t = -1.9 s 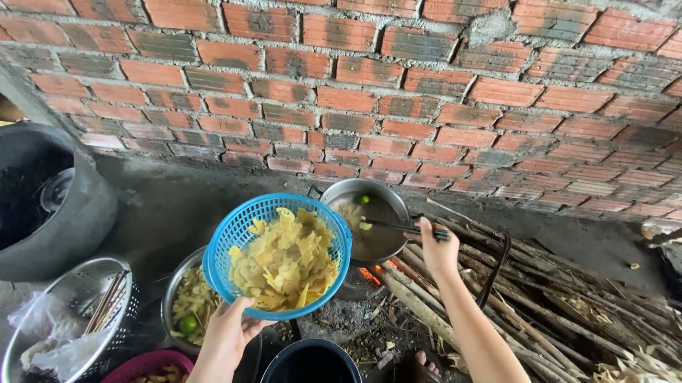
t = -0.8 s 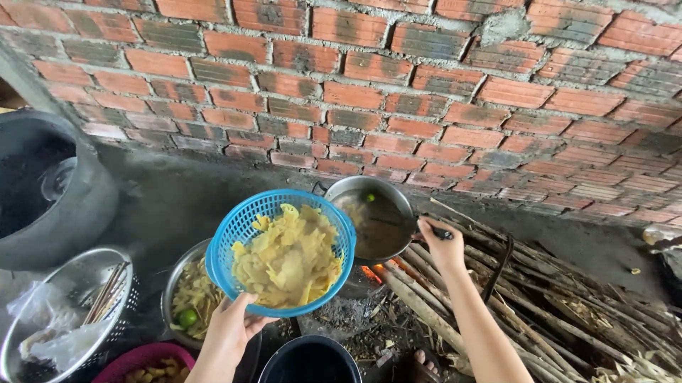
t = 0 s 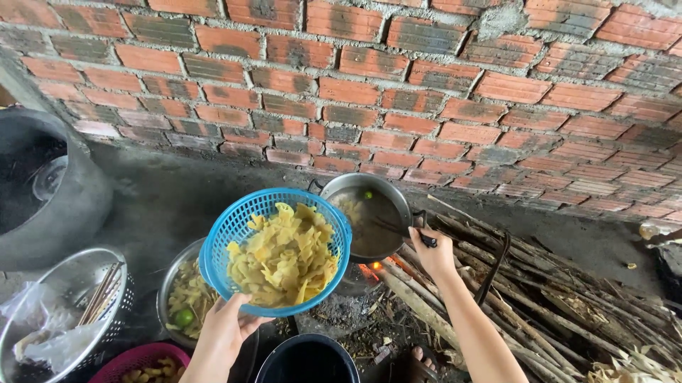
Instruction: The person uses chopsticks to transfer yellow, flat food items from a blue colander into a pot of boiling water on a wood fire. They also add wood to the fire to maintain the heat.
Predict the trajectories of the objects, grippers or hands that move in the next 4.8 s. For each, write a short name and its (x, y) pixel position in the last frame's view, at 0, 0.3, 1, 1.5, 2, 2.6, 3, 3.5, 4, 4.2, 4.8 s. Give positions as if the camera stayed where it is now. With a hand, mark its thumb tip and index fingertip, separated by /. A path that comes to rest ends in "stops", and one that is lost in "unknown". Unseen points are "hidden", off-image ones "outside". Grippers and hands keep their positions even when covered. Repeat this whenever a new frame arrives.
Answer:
pair of long black chopsticks: (403, 231) (406, 231) (414, 237) (419, 233) (420, 218) (397, 220) (388, 226) (386, 227) (380, 225) (380, 225) (397, 218)
right hand: (410, 231)/(413, 231) (414, 227)/(420, 230) (421, 230)/(418, 234) (431, 226)/(427, 236) (448, 212)/(438, 217) (426, 215)/(428, 201) (399, 220)/(398, 219) (395, 221)/(396, 229) (387, 220)/(386, 226) (386, 220)/(386, 226) (408, 209)/(402, 216)

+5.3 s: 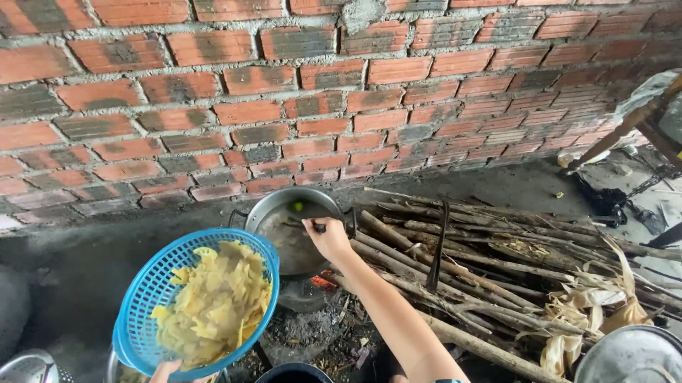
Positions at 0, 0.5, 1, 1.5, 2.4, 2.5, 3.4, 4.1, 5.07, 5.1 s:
blue plastic colander with yellow slices: (195, 304) (192, 303) (195, 301) (198, 299) (190, 306) (192, 309) (207, 311) (200, 310) (209, 303) (208, 303)
pair of long black chopsticks: (305, 224) (313, 224) (331, 220) (320, 218) (254, 312) (241, 334) (223, 314) (270, 298) (226, 334) (231, 331)
right hand: (303, 225)/(304, 227) (318, 212)/(321, 230) (349, 206)/(341, 214) (349, 202)/(348, 209) (255, 322)/(243, 308) (241, 344)/(227, 332) (242, 328)/(226, 319) (266, 311)/(257, 288) (237, 348)/(222, 342) (243, 342)/(228, 334)

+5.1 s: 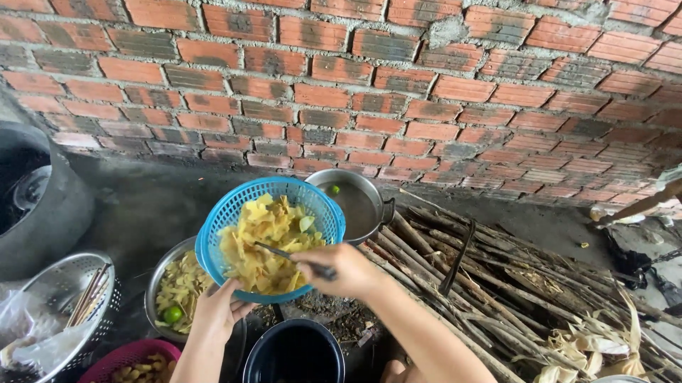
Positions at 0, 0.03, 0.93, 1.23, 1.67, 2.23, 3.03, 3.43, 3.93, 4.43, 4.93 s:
blue plastic colander with yellow slices: (272, 239) (271, 240) (262, 234) (267, 236) (276, 235) (268, 234) (259, 231) (259, 231) (259, 232) (259, 235) (262, 239)
pair of long black chopsticks: (295, 259) (300, 257) (352, 224) (315, 271) (310, 270) (362, 219) (371, 221) (370, 220) (374, 215) (389, 215) (354, 224)
left hand: (242, 281)/(235, 276) (242, 282)/(234, 275) (236, 281)/(230, 273) (240, 281)/(232, 271) (246, 275)/(234, 270) (247, 273)/(239, 269) (241, 268)/(236, 262) (238, 270)/(235, 265) (239, 271)/(235, 267) (239, 275)/(234, 269) (242, 282)/(234, 275)
right hand: (302, 272)/(291, 264) (308, 268)/(298, 258) (351, 232)/(346, 217) (308, 275)/(306, 275) (321, 272)/(312, 266) (383, 204)/(374, 199) (364, 217)/(366, 219) (370, 214)/(370, 229) (389, 206)/(381, 212) (410, 206)/(397, 215) (375, 216)/(362, 219)

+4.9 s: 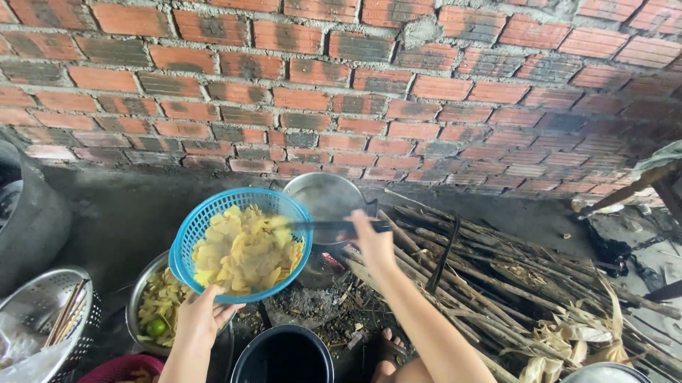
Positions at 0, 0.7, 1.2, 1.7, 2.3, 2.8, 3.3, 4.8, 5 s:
blue plastic colander with yellow slices: (242, 245) (247, 243) (244, 246) (246, 247) (227, 243) (208, 235) (208, 241) (237, 240) (238, 241)
pair of long black chopsticks: (335, 226) (351, 214) (365, 209) (369, 210) (366, 225) (340, 222) (347, 215) (334, 228) (323, 234)
left hand: (223, 289)/(215, 283) (227, 291)/(220, 283) (223, 294)/(218, 286) (226, 293)/(219, 286) (209, 290)/(204, 285) (194, 282)/(186, 279) (193, 286)/(183, 280) (217, 282)/(212, 277) (216, 283)/(211, 280)
right hand: (355, 216)/(343, 220) (392, 215)/(378, 219) (407, 216)/(394, 219) (396, 217)/(388, 215) (373, 217)/(372, 211) (341, 217)/(346, 217) (355, 208)/(354, 217) (349, 214)/(343, 212) (335, 224)/(331, 218)

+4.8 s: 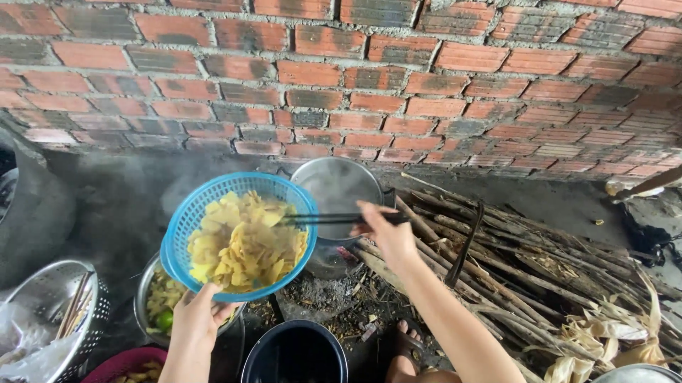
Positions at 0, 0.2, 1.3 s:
blue plastic colander with yellow slices: (240, 236) (241, 237) (204, 247)
pair of long black chopsticks: (346, 219) (334, 226) (257, 237)
left hand: (219, 283)/(214, 277) (217, 285)/(213, 280) (178, 311)/(180, 285)
right hand: (364, 209)/(356, 205) (348, 221)/(343, 212) (433, 326)/(437, 293)

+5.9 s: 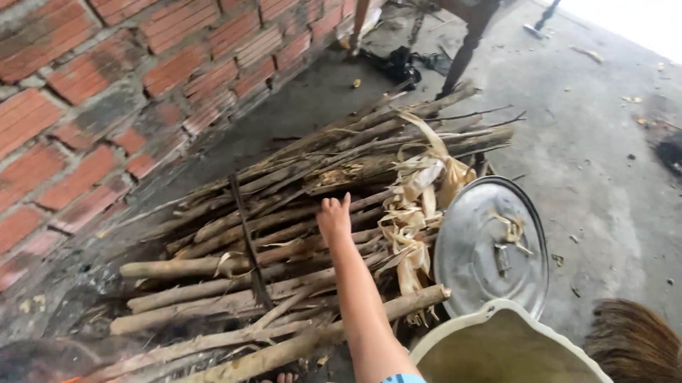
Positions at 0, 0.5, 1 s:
long thin firewood stick: (362, 203) (347, 198) (382, 250)
right hand: (322, 221)/(320, 214) (389, 182)/(390, 175) (445, 272)/(438, 259)

